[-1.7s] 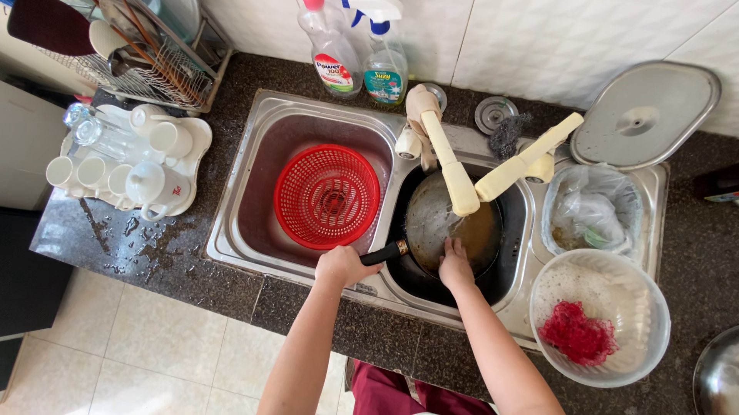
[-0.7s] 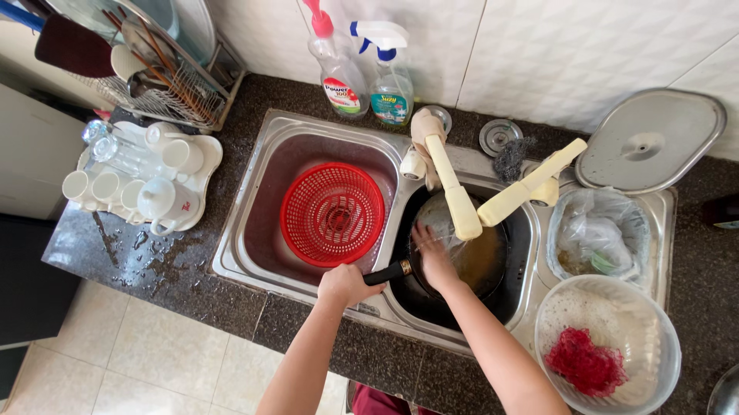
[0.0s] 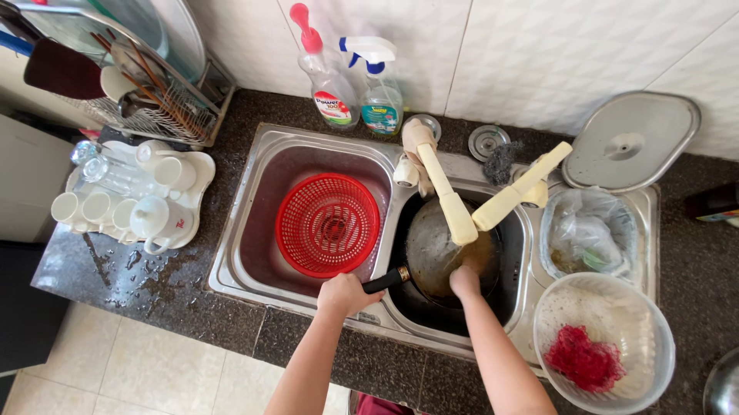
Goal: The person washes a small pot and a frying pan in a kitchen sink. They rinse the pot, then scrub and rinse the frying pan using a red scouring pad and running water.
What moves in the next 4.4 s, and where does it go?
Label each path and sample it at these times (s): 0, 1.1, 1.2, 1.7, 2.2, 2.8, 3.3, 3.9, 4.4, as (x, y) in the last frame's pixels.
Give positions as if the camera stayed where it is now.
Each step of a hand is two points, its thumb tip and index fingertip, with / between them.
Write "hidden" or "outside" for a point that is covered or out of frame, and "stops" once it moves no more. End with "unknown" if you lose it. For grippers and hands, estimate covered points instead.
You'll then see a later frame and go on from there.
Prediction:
right hand: (457, 268)/(466, 259) (424, 224)/(434, 209) (420, 226)/(430, 212) (420, 222)/(425, 208) (419, 270)/(416, 254) (413, 264)/(410, 245) (443, 283)/(458, 303) (426, 280)/(437, 310) (417, 269)/(419, 251)

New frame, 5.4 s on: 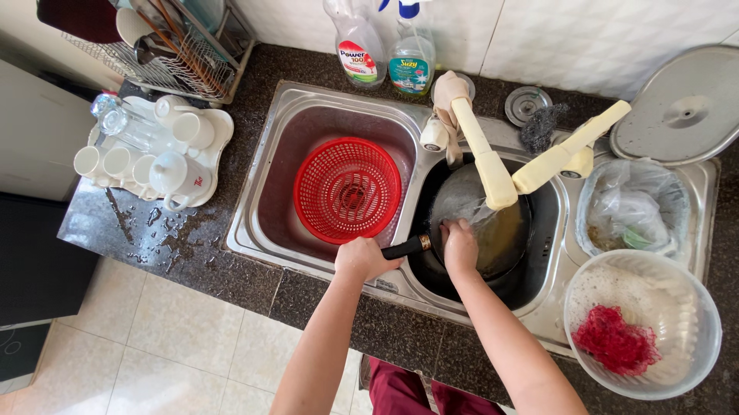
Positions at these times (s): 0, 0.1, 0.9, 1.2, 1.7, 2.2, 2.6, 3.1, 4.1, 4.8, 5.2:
right hand: (442, 226)/(443, 222) (443, 227)/(446, 226) (461, 234)/(464, 235) (482, 239)/(496, 234) (464, 204)/(483, 205) (478, 223)/(511, 215) (436, 233)/(448, 265) (465, 166)/(457, 175) (463, 230)/(463, 246) (438, 258)/(438, 253) (456, 227)/(457, 220)

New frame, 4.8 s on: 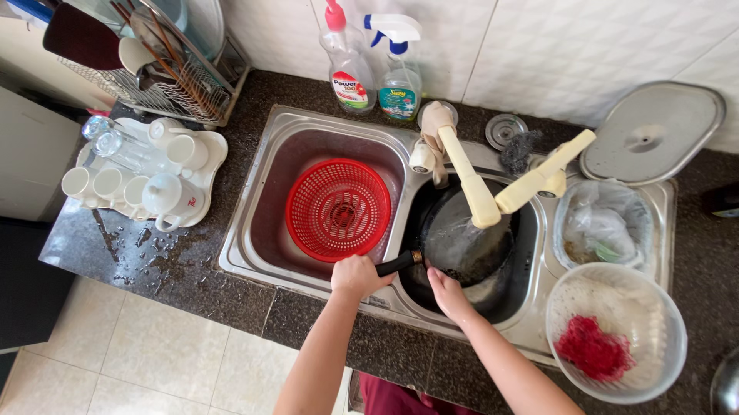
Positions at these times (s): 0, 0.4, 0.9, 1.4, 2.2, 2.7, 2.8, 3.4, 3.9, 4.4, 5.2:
left hand: (394, 277)/(364, 278) (398, 282)/(367, 280) (398, 285)/(369, 284) (402, 285)/(374, 285) stops
right hand: (429, 270)/(428, 265) (444, 240)/(444, 233) (460, 243)/(469, 238) (456, 247)/(462, 244) (452, 251)/(481, 251) (450, 259)/(473, 252) (450, 258)/(473, 250) (450, 251)/(471, 244) (459, 255)/(482, 248) (439, 241)/(448, 227) (455, 266)/(475, 280)

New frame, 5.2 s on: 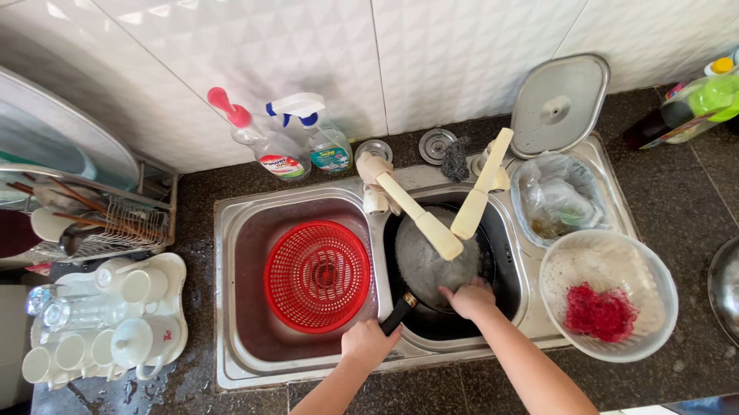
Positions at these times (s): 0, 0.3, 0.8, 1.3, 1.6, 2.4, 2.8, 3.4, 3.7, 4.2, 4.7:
black frying pan: (440, 257) (444, 263) (443, 260) (441, 263) (441, 263) (441, 263) (451, 268) (459, 276) (487, 317) (463, 299) (451, 277)
red scouring pad: (599, 314) (599, 314) (599, 314) (599, 314) (599, 314) (590, 317) (570, 298) (562, 300) (586, 274) (568, 290) (563, 282)
left hand: (401, 329)/(376, 338) (402, 335)/(376, 343) (402, 333)/(375, 339) (457, 242)/(460, 242) (438, 232)/(447, 247) (383, 200)/(363, 201) (411, 336)/(385, 330) (385, 369)/(382, 345) (378, 384)/(377, 367) (396, 375)/(386, 363) (396, 329)/(384, 315)
right hand: (442, 288)/(467, 292) (405, 243)/(406, 264) (433, 261)/(429, 259) (487, 308)/(474, 308) (488, 312)/(476, 308) (585, 318)/(597, 308) (583, 296)/(584, 289) (577, 297)/(571, 290) (578, 300)/(594, 284) (579, 288)/(595, 271) (564, 287)/(569, 277)

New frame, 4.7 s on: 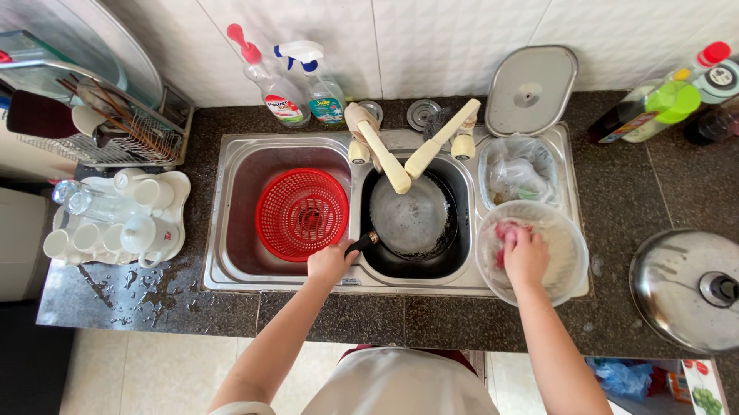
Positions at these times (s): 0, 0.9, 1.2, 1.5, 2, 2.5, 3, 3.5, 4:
black frying pan: (410, 217) (403, 198) (404, 197) (400, 196) (398, 195) (401, 195) stops
red scouring pad: (508, 237) (402, 256) (377, 215) (440, 214) (432, 192) (389, 235) (402, 248) (382, 208) (416, 210)
left hand: (357, 254)/(351, 244) (356, 242)/(337, 218) (355, 241)/(335, 216) (357, 238)/(336, 221) (356, 238)/(334, 228) (358, 236)/(333, 230) stops
right hand: (506, 240)/(513, 233) (384, 235)/(384, 238) (382, 186)/(379, 195) (435, 207)/(435, 213) (414, 191)/(421, 192) (388, 222)/(386, 227) (405, 244)/(411, 259) (391, 187)/(381, 202) (408, 220)/(426, 207)

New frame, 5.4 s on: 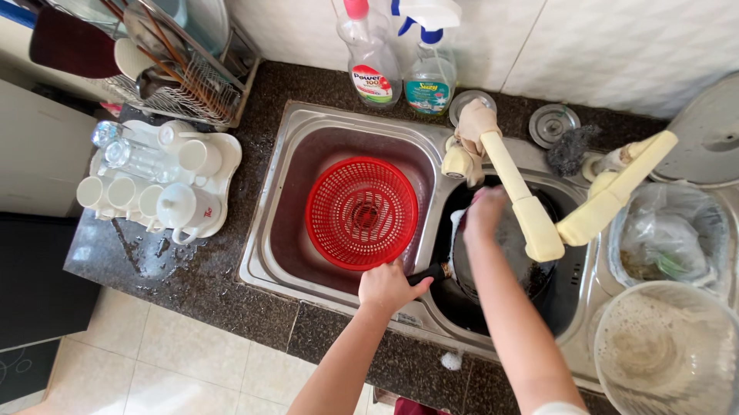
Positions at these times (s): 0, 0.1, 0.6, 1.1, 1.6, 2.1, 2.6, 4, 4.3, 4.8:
red scouring pad: (479, 196) (458, 222) (512, 212) (470, 280) (483, 255) (482, 267) (482, 278) (505, 234) (462, 260) (454, 206)
right hand: (485, 191)/(479, 200) (463, 223)/(455, 224) (514, 210)/(510, 212) (468, 274)/(468, 264) (487, 251)/(481, 261) (465, 246)/(461, 251) (478, 264)/(477, 272) (511, 234)/(519, 228) (462, 268)/(464, 261) (458, 205)/(454, 207)

